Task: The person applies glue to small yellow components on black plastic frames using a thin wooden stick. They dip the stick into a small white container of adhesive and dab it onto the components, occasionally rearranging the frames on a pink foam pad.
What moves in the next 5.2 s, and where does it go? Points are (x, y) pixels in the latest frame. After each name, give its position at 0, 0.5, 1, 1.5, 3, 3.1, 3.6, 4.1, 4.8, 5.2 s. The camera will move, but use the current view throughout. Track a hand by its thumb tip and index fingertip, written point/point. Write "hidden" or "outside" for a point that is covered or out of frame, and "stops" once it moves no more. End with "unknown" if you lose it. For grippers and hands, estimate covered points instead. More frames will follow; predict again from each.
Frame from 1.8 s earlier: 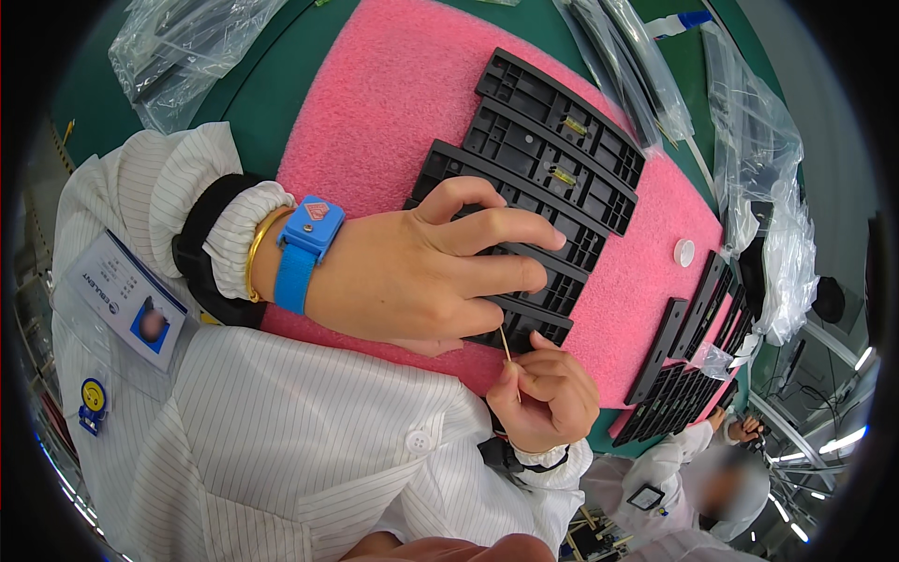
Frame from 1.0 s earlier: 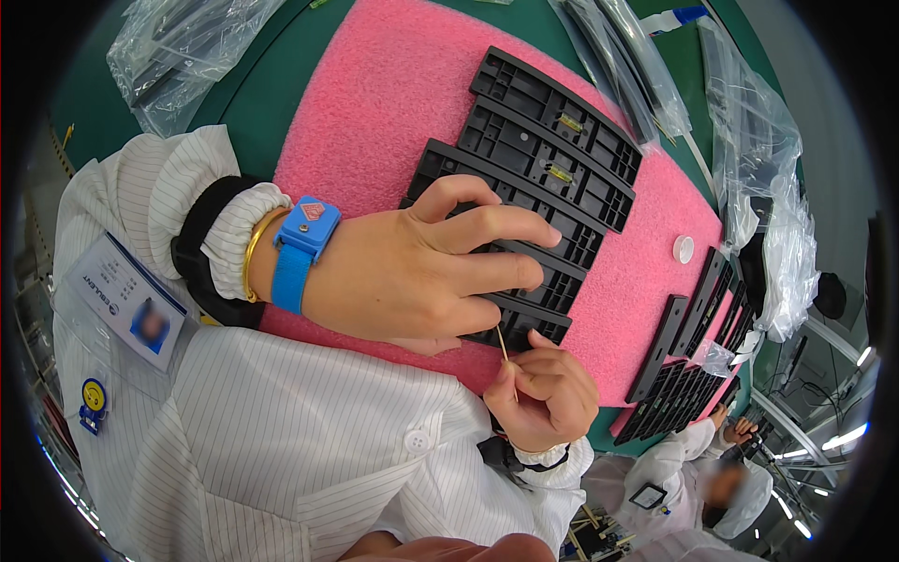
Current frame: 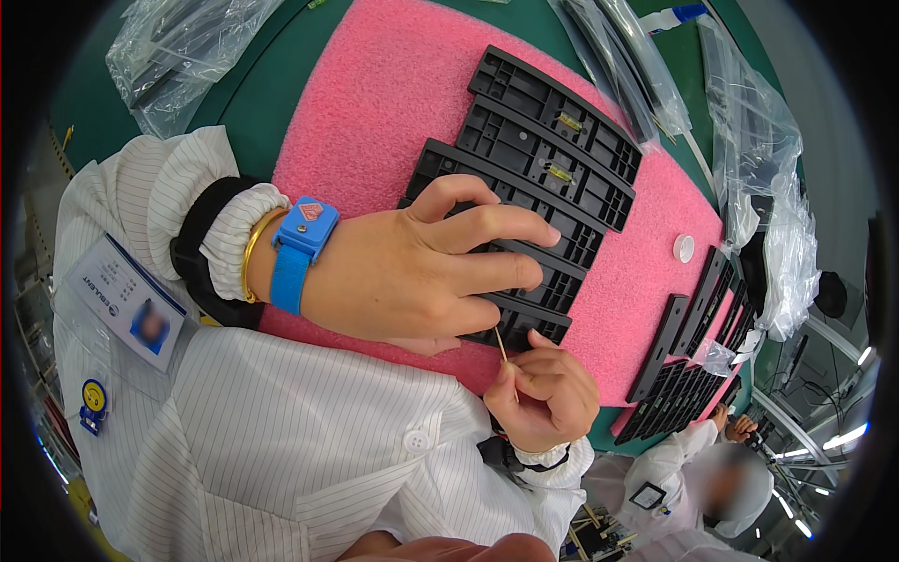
thin wooden stick: (504, 357) (507, 356) (540, 363) (569, 343) (582, 306) (611, 322) (689, 251) (691, 268) (684, 258) (684, 251)
black plastic frame with yellow vial: (479, 319) (479, 319) (479, 319) (479, 319) (467, 327) (466, 332) (482, 335) stops
left hand: (451, 322)/(458, 313) (451, 322)/(459, 313) (440, 326)/(455, 313) (431, 328)/(463, 311) (441, 321)/(449, 309) (440, 322)/(447, 311) (437, 324)/(450, 313) (426, 320)/(505, 319) (430, 324)/(510, 310) (437, 288)/(505, 296)
right hand: (495, 358)/(517, 379) (496, 358)/(519, 379) (529, 363)/(547, 384) (561, 351)/(571, 368) (595, 315)/(590, 327) (634, 320)/(626, 335) (688, 250)/(681, 262) (710, 262)/(701, 270) (693, 255)/(691, 259) (690, 251)/(690, 256)

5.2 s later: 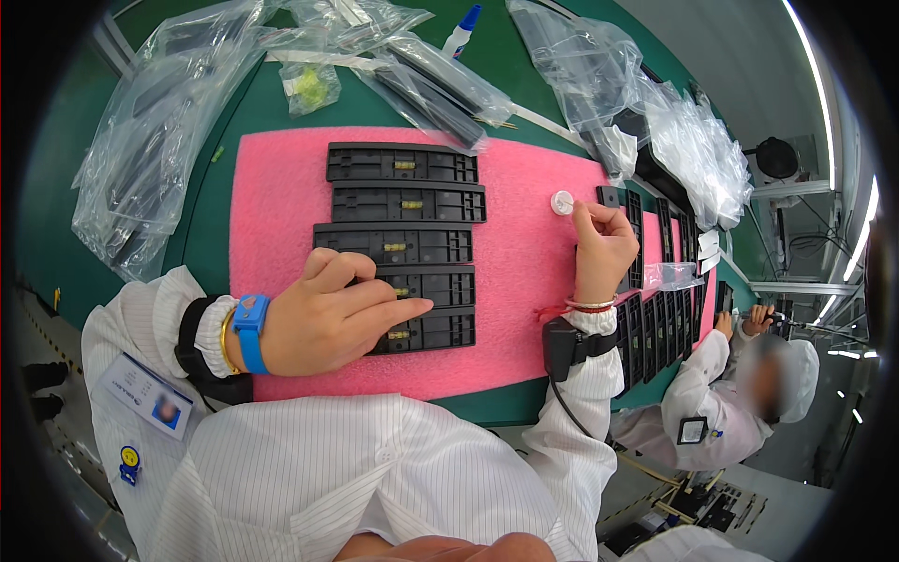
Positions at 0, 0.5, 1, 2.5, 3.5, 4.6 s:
thin wooden stick: (573, 207) (572, 207) (571, 206) (520, 274) (461, 302) (444, 323)
black plastic frame with yellow vial: (400, 291) (400, 291) (400, 291) (400, 291) (400, 291) (397, 310)
left hand: (371, 329)/(415, 310) (358, 310)/(401, 294) (356, 311)/(381, 293) (352, 340)/(362, 319) (362, 353)/(352, 341) (373, 346)/(391, 309)
right hand: (577, 203)/(581, 207) (576, 205)/(580, 210) (575, 204)/(578, 208) (526, 278)/(547, 288) (459, 306)/(481, 308) (442, 329)/(461, 327)

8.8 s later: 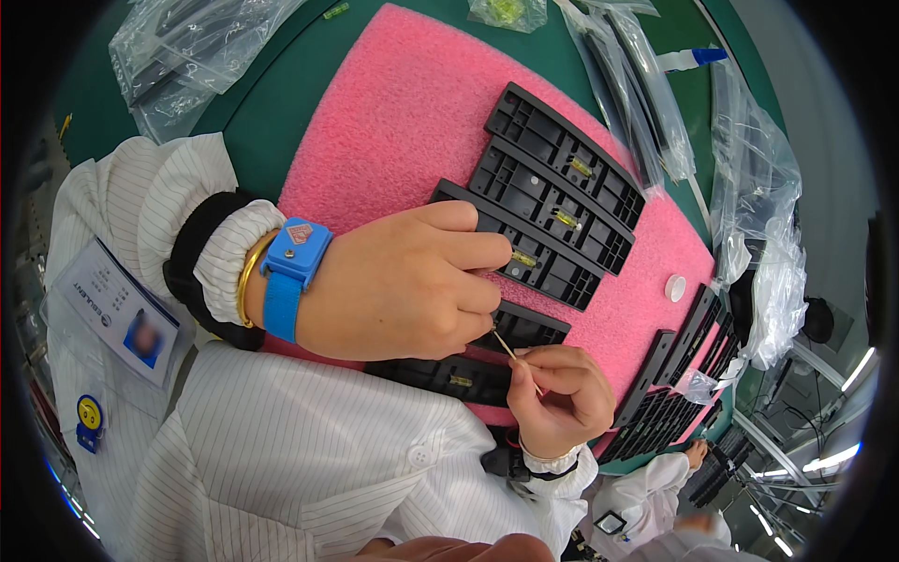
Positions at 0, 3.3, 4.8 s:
thin wooden stick: (514, 358) (517, 354) (572, 352)
right hand: (509, 361)/(530, 373) (514, 358)/(534, 372) (575, 358)/(585, 369)

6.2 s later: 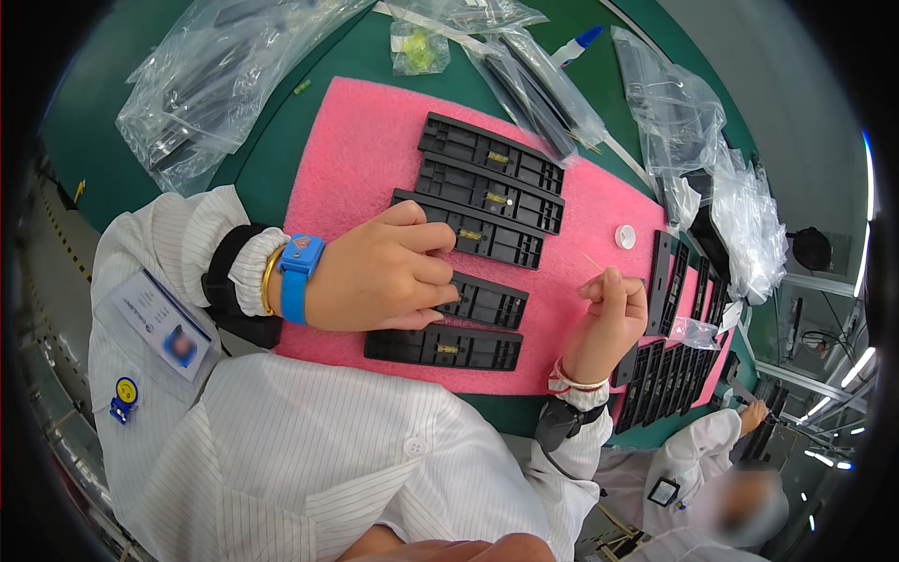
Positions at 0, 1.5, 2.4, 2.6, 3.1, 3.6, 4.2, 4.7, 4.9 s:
thin wooden stick: (603, 270) (630, 244) (634, 250) hidden hidden hidden (511, 315) (500, 308) (496, 312)
black plastic frame with yellow vial: (454, 295) (460, 296) (439, 313) stops
black plastic frame with yellow vial: (469, 235) (469, 235) (469, 235) (469, 235) (467, 234) (457, 266) (460, 287) (457, 281) (455, 288)
left hand: (418, 321)/(444, 297) (413, 314)/(437, 296) (435, 282)/(456, 267) (441, 255)/(471, 214) (440, 267)/(473, 215) (436, 296)/(475, 254) (430, 313)/(466, 275) (421, 309)/(451, 278) (425, 314)/(451, 288)
right hand: (612, 269)/(604, 284) (636, 238)/(631, 254) (646, 246)/(641, 263) (658, 251)/(649, 269) (661, 253)/(653, 271) (627, 283)/(628, 309) (504, 312)/(529, 329) (491, 308)/(516, 318) (487, 313)/(512, 323)

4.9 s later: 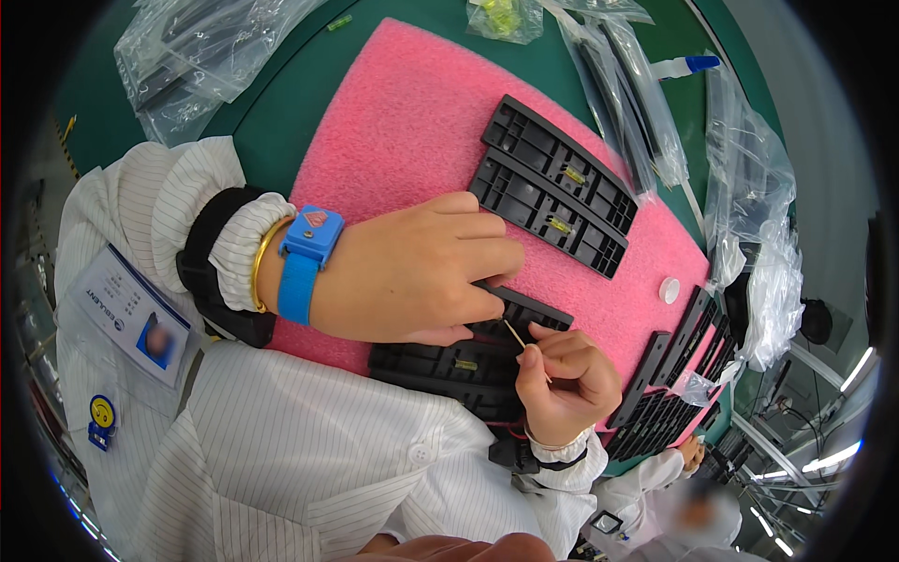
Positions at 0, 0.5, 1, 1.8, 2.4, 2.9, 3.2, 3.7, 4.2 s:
right hand: (516, 346)/(541, 366) (520, 340)/(544, 363) (532, 338)/(549, 363) (522, 342)/(544, 366) stops

